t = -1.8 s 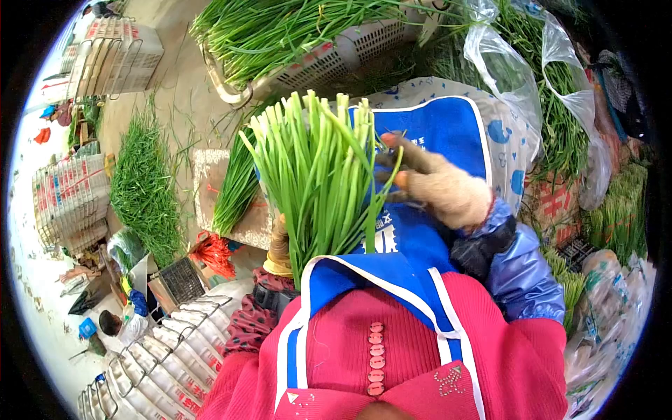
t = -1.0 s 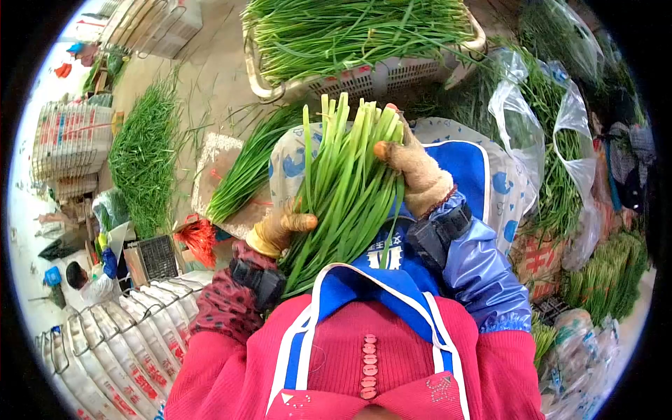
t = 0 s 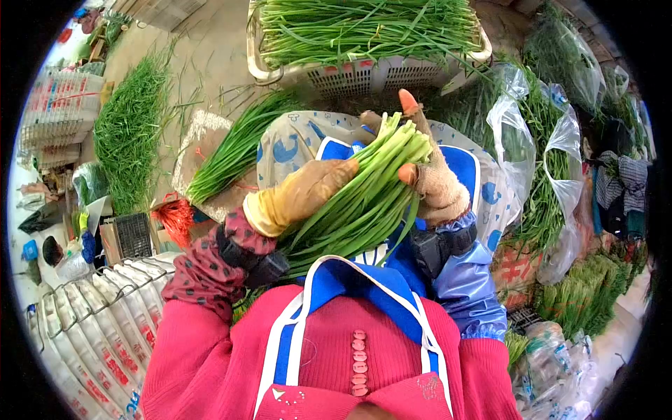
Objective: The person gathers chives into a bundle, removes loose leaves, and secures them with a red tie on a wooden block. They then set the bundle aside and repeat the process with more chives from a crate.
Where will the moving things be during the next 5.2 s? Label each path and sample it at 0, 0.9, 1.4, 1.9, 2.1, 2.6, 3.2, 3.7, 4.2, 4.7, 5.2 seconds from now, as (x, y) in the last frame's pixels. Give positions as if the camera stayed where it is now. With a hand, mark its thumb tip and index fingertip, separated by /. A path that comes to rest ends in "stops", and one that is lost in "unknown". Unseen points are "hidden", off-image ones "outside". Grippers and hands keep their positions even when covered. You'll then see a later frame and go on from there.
bunch of green chives: (359, 194) (401, 112) hidden (321, 172) (324, 190) (318, 160) (251, 148) (58, 79) (195, 153) (226, 157) (234, 156)
left hand: (355, 169)/(370, 175) (282, 113)/(213, 61) (204, 130)/(206, 30) (288, 176)/(354, 84) (307, 173)/(357, 92) (299, 129)/(288, 77) (209, 124)/(213, 103) unknown
right hand: (404, 173)/(395, 101) (520, 27)/(513, 18) unknown

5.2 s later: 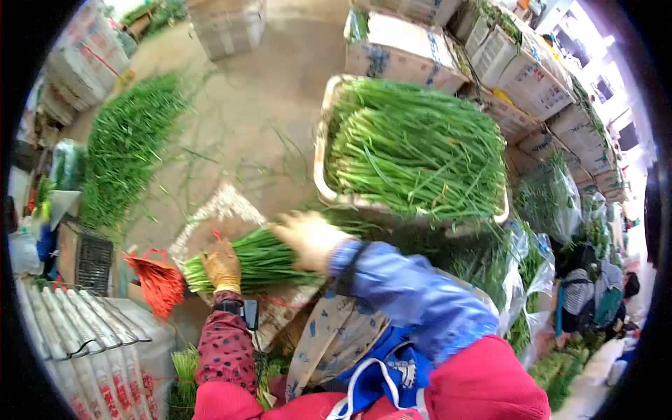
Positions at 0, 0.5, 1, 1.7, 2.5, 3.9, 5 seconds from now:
bunch of green chives: (262, 259) (281, 246) hidden hidden hidden hidden hidden
bunch of green chives: hidden hidden (406, 177) (411, 166) (425, 162) (571, 144) (500, 250)
left hand: (227, 245)/(224, 248) (250, 233)/(246, 226) (345, 179)/(325, 160) (338, 164)/(328, 150) (412, 176)/(398, 138) (399, 159)/(394, 133) (500, 293)/(503, 268)
right hand: (300, 259)/(277, 224) (452, 246)/(472, 196) (369, 190)/(377, 148) (386, 167)/(386, 131) (414, 154)/(410, 120) (560, 123)/(559, 104) (517, 340)/(531, 290)

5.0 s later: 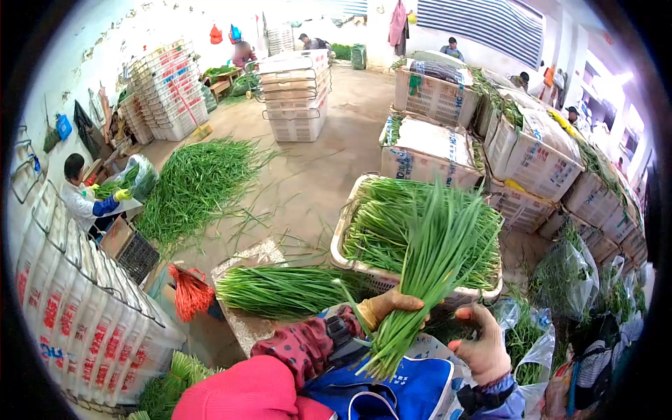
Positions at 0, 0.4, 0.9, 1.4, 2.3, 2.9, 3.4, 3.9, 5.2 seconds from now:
bunch of green chives: (425, 278) (499, 209) (469, 205) (496, 201) (475, 287) (417, 323) (400, 339) (345, 370) (352, 360)
left hand: (420, 307)/(438, 300) (471, 277)/(482, 241) (452, 209)/(463, 203) (439, 290)/(438, 242) (442, 304)/(466, 313) (423, 333)/(430, 338) (353, 377)/(363, 370) (293, 395)/(312, 383) (295, 365)/(320, 347)
right hand: (442, 354)/(461, 315) (479, 234)/(479, 219) (444, 235)/(446, 225) (473, 195)/(479, 183) (458, 280)/(469, 268) (404, 403)/(412, 376) (469, 340)/(454, 321) (483, 339)/(480, 332) (468, 328)/(467, 329)

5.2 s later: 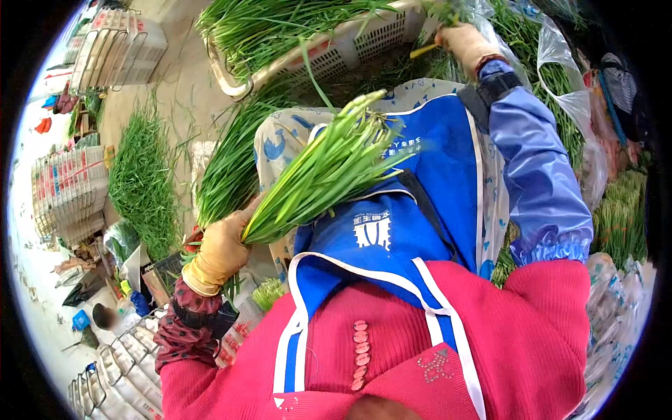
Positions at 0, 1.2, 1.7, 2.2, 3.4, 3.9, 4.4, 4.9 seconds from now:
bunch of green chives: (313, 176) (317, 152) (334, 131) (331, 132) (292, 124) (297, 126) stops
left hand: (261, 239)/(263, 198) (281, 227)/(281, 207) (306, 211)/(306, 182) (300, 211)/(308, 183) (287, 194)/(309, 174) (286, 195)/(307, 176) (287, 200)/(311, 179) (289, 203)/(311, 178)
right hand: (432, 38)/(433, 41) (365, 101)/(359, 95) (368, 50)/(366, 61) (387, 78)/(374, 69) (342, 98)/(341, 69) (375, 169)/(343, 157) (355, 105)/(352, 94) (406, 121)/(397, 91)

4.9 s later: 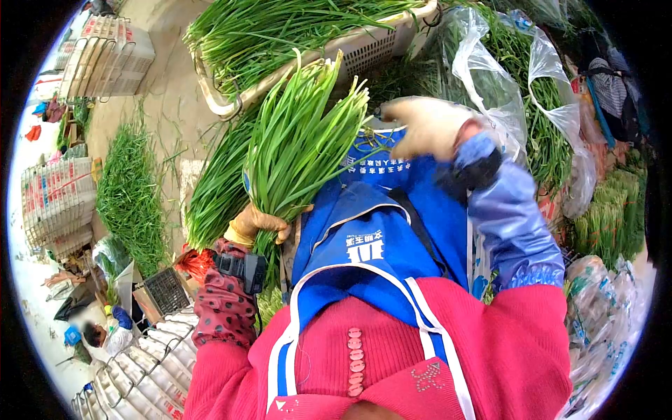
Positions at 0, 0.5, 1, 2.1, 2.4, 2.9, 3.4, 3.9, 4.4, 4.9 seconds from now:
bunch of green chives: (294, 152) (308, 154) (325, 162) (338, 182) (301, 155) (283, 155) (295, 153) (273, 69) (374, 169) (384, 186)
left hand: (284, 232)/(304, 204) (294, 235)/(309, 212) (293, 236)/(300, 224) (281, 245)/(298, 227) (269, 234)/(296, 218) (267, 235)/(294, 215) (279, 235)/(301, 209) (269, 163)/(304, 129) (327, 274)/(344, 229) (235, 223)/(216, 86)
right hand: (400, 148)/(391, 115) (415, 45)/(423, 39) (397, 66)/(393, 59) (366, 137)/(365, 128) (424, 50)/(421, 51) (341, 120)/(314, 134) (365, 75)/(360, 70) (374, 117)/(369, 127) (365, 86)/(323, 100) (380, 86)/(311, 115)

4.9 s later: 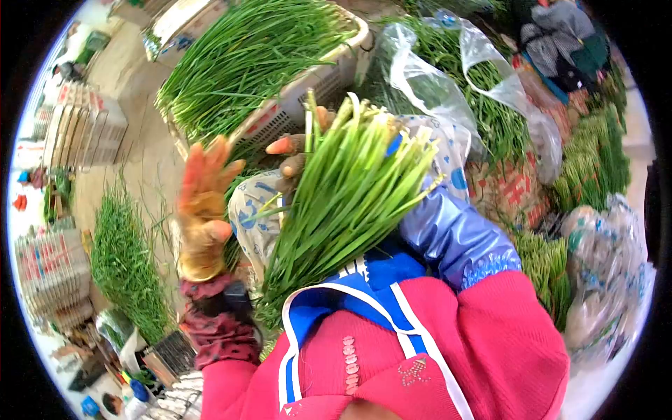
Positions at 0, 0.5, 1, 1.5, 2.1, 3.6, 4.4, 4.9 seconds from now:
bunch of green chives: (344, 194) (371, 196) (371, 200) (357, 177) outside (206, 239) (139, 238) (184, 286)
left hand: (229, 233)/(198, 138) (324, 222)/(349, 207) (326, 201)/(360, 211) (376, 224)/(319, 136) (323, 210)/(288, 177) (176, 225)/(169, 184) (115, 252)/(116, 246) (189, 310)/(188, 320)
right hand: (322, 115)/(274, 151) (392, 136)/(377, 127) (428, 176)/(380, 106) (369, 160)/(345, 108) unknown

